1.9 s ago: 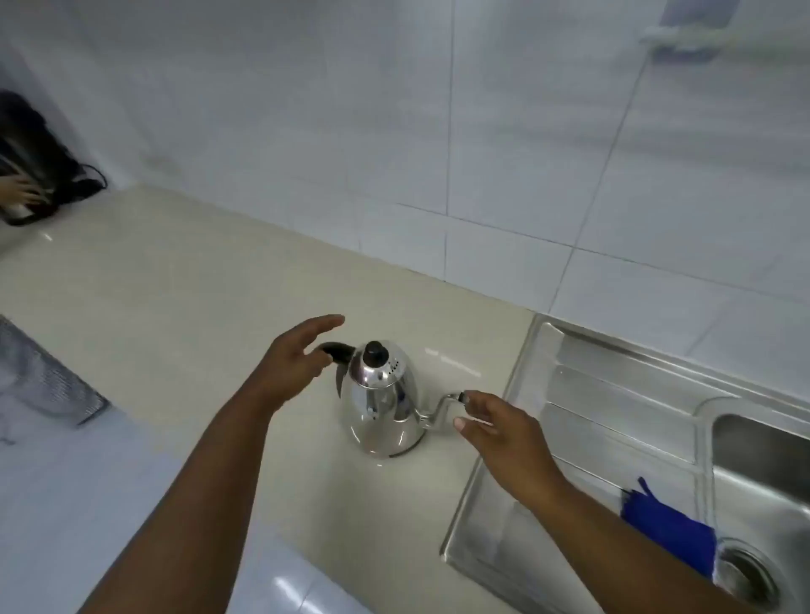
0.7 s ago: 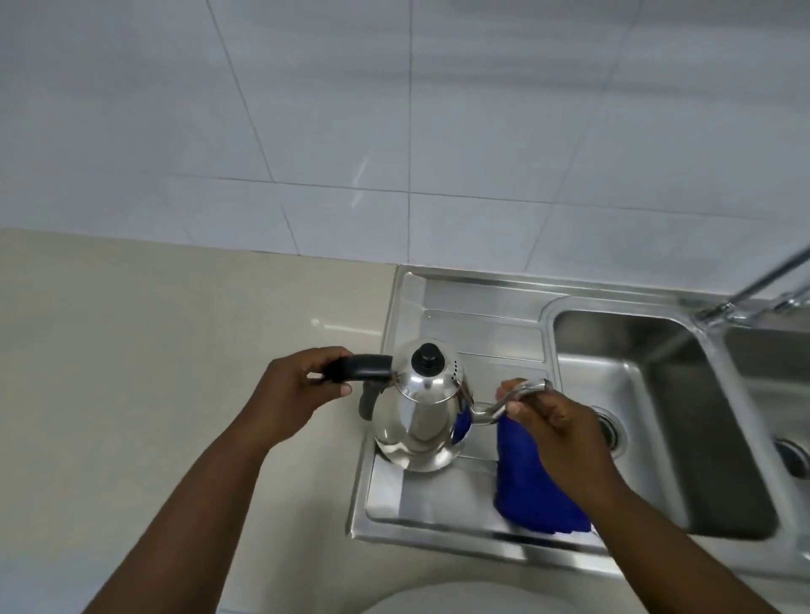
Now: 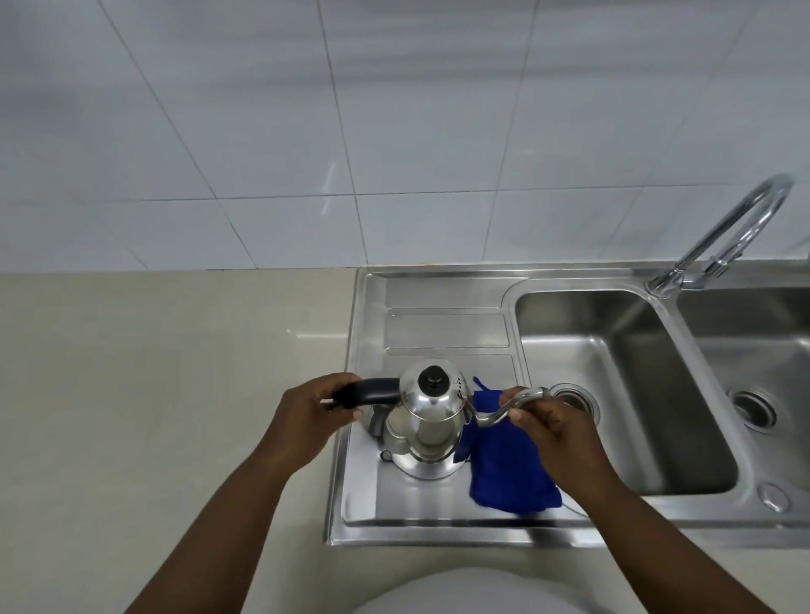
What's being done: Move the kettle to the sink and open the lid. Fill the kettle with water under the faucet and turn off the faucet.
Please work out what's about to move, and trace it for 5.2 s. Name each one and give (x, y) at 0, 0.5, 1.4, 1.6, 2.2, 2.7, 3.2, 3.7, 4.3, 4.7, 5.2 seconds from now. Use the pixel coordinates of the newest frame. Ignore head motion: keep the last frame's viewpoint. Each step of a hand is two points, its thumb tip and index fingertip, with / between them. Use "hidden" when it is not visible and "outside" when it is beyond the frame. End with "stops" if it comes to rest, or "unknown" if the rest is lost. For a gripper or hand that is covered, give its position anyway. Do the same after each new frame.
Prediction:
steel gooseneck kettle: (429, 424) (434, 428) (428, 424) (430, 423) (431, 420) (427, 421) (427, 423) (433, 422) (626, 388) (725, 387) (708, 349)
steel kettle lid with black knob: (433, 386) (441, 381) (364, 364) (301, 391) (290, 436) (281, 439) stops
left hand: (359, 417)/(367, 387) (452, 380)/(445, 351) (355, 352)/(356, 333) (301, 387)/(294, 358) (291, 441)/(283, 417) (363, 403)/(358, 363) (380, 396)/(384, 368) (372, 402)/(373, 381) (532, 369)/(538, 351) (625, 369)/(631, 361) (633, 339)/(636, 329)
right hand: (513, 416)/(502, 403) (510, 415)/(501, 401) (512, 412)/(502, 399) (514, 414)/(502, 402) (514, 416)/(502, 405) (512, 411)/(502, 404) (510, 411)/(502, 404) (515, 399)/(506, 395) (715, 370)/(703, 355) outside/(789, 357) (778, 295)/(765, 266)

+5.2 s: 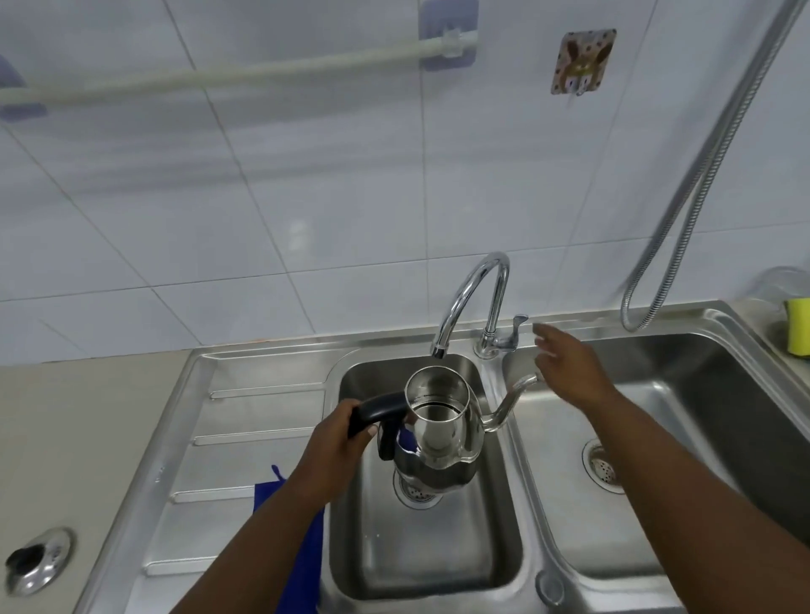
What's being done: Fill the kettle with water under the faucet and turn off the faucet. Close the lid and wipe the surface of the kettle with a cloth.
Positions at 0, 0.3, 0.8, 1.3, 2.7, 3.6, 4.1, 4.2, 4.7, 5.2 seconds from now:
steel gooseneck kettle: (439, 434) (440, 422) (428, 410) (425, 410) (424, 406) (423, 402) (418, 410) (413, 417) (309, 490) (146, 541)
left hand: (375, 426)/(375, 416) (379, 414)/(378, 404) (371, 403)/(371, 393) (368, 401)/(367, 390) (368, 397)/(367, 387) (367, 396)/(366, 385) (358, 403)/(358, 394) (353, 409)/(353, 401) (239, 472)/(239, 464) (61, 528)/(69, 513)
right hand: (542, 363)/(535, 332) (530, 349)/(517, 321) (500, 387)/(494, 371) (493, 380)/(486, 376) (491, 376)/(484, 373) (496, 370)/(503, 335) (480, 383)/(472, 370) (477, 391)/(468, 379) (394, 459)/(385, 446) (239, 510)/(235, 493)

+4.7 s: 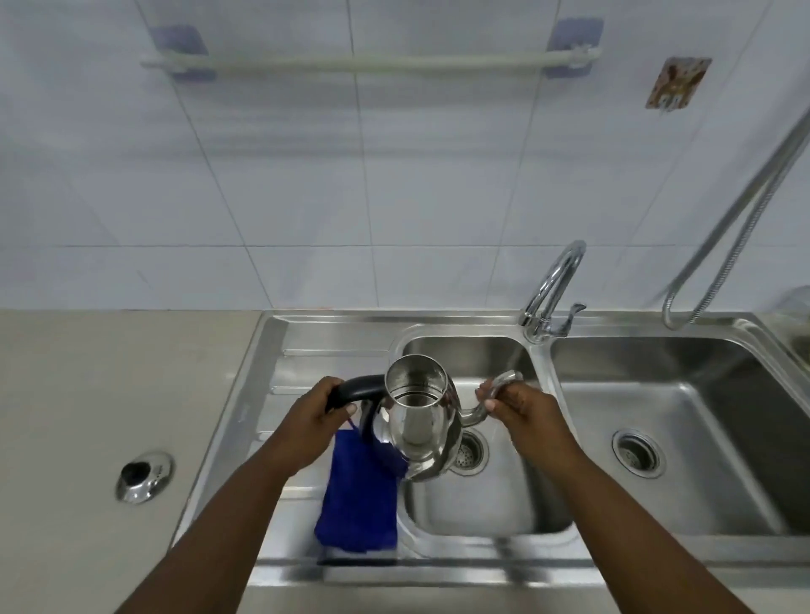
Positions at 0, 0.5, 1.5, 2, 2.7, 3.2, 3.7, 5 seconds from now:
steel gooseneck kettle: (414, 424) (273, 454) (266, 455) (267, 454) (268, 459) (269, 459) (269, 459) (248, 458)
steel kettle lid with black knob: (143, 476) (143, 476) (157, 472) (156, 446) (268, 415) stops
blue cloth: (358, 496) (358, 496) (358, 496) (358, 496) (358, 496) (358, 496) (358, 496) (330, 461)
left hand: (353, 404)/(354, 397) (202, 435)/(209, 423) (147, 480)/(148, 449) (136, 456)/(132, 426) (252, 414)/(254, 386) (255, 411)/(256, 391) (258, 419)/(260, 403) (256, 411)/(266, 381)
right hand: (487, 406)/(480, 394) (352, 436)/(347, 422) (336, 440)/(330, 428) (337, 441)/(331, 429) (337, 439)/(332, 429) (337, 438)/(331, 428) (337, 434)/(331, 424) (330, 456)/(325, 435)

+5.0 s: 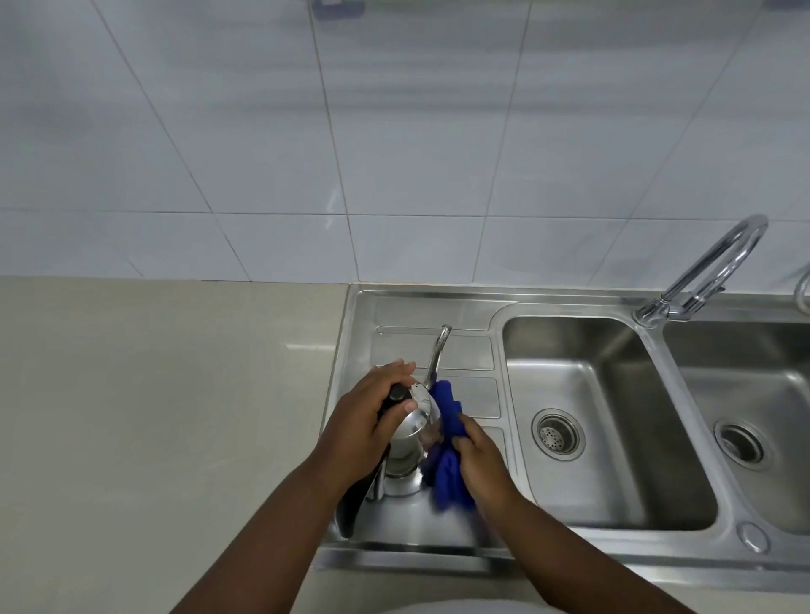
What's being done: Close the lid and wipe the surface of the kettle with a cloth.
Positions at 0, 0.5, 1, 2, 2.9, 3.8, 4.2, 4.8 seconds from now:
steel gooseneck kettle: (408, 449) (401, 448) (398, 447) (401, 449) (400, 446) (401, 449) (391, 445) (414, 443)
steel kettle lid with black knob: (406, 404) (406, 401) (405, 398) (404, 395) (402, 398) (401, 383) (401, 384) (412, 400)
blue cloth: (448, 447) (437, 421) (427, 406) (425, 403) (428, 424) (415, 386) (430, 422) (450, 409)
left hand: (409, 399)/(415, 367) (399, 388)/(410, 364) (401, 388)/(406, 358) (428, 404)/(403, 342) (418, 397)/(391, 343) (414, 378)/(395, 329) (424, 376)/(383, 321) (439, 396)/(419, 331)
right hand: (457, 444)/(445, 420) (449, 411)/(439, 395) (430, 419)/(433, 379) (445, 405)/(425, 372) (427, 455)/(435, 399) (424, 358)/(406, 338) (429, 353)/(406, 385) (451, 362)/(418, 363)

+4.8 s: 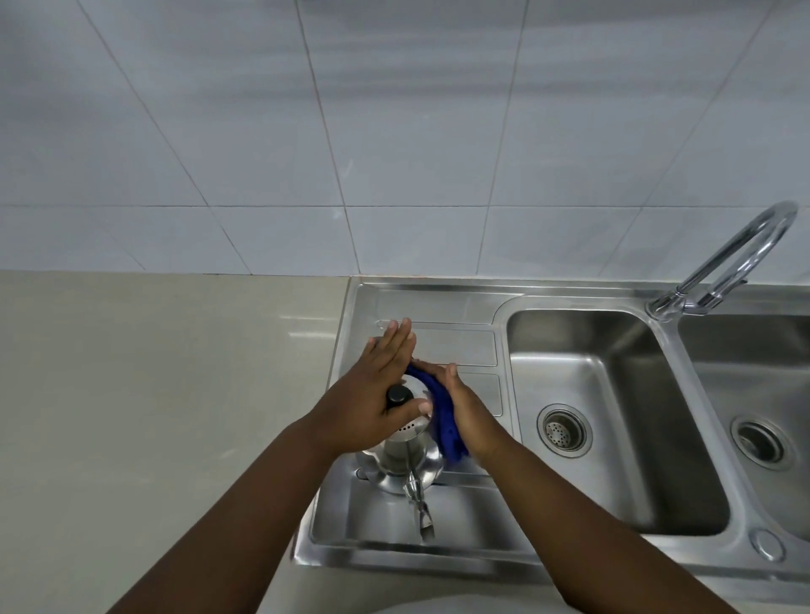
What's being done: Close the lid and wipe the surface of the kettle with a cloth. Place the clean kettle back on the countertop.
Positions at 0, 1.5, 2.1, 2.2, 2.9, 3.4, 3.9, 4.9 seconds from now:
steel gooseneck kettle: (405, 447) (407, 457) (398, 463) (401, 458) (411, 451) (411, 450) (405, 441) (213, 416)
steel kettle lid with black knob: (404, 403) (410, 404) (406, 400) (408, 403) (414, 404) (413, 403) (409, 400) (205, 372)
blue cloth: (443, 413) (450, 422) (421, 420) (429, 423) (511, 511) (501, 470) (484, 468) (484, 468)
left hand: (431, 400)/(412, 330) (427, 402)/(415, 334) (424, 401)/(422, 343) (424, 400)/(424, 344) (425, 398)/(421, 343) (424, 400)/(416, 342) (326, 427)/(335, 390) (139, 399)/(142, 376)
right hand: (446, 362)/(413, 362) (444, 339)/(408, 363) (436, 389)/(427, 357) (436, 368)/(414, 356) (488, 575)/(487, 511) (455, 488)/(483, 439) (490, 435)/(483, 416) (288, 396)/(272, 395)

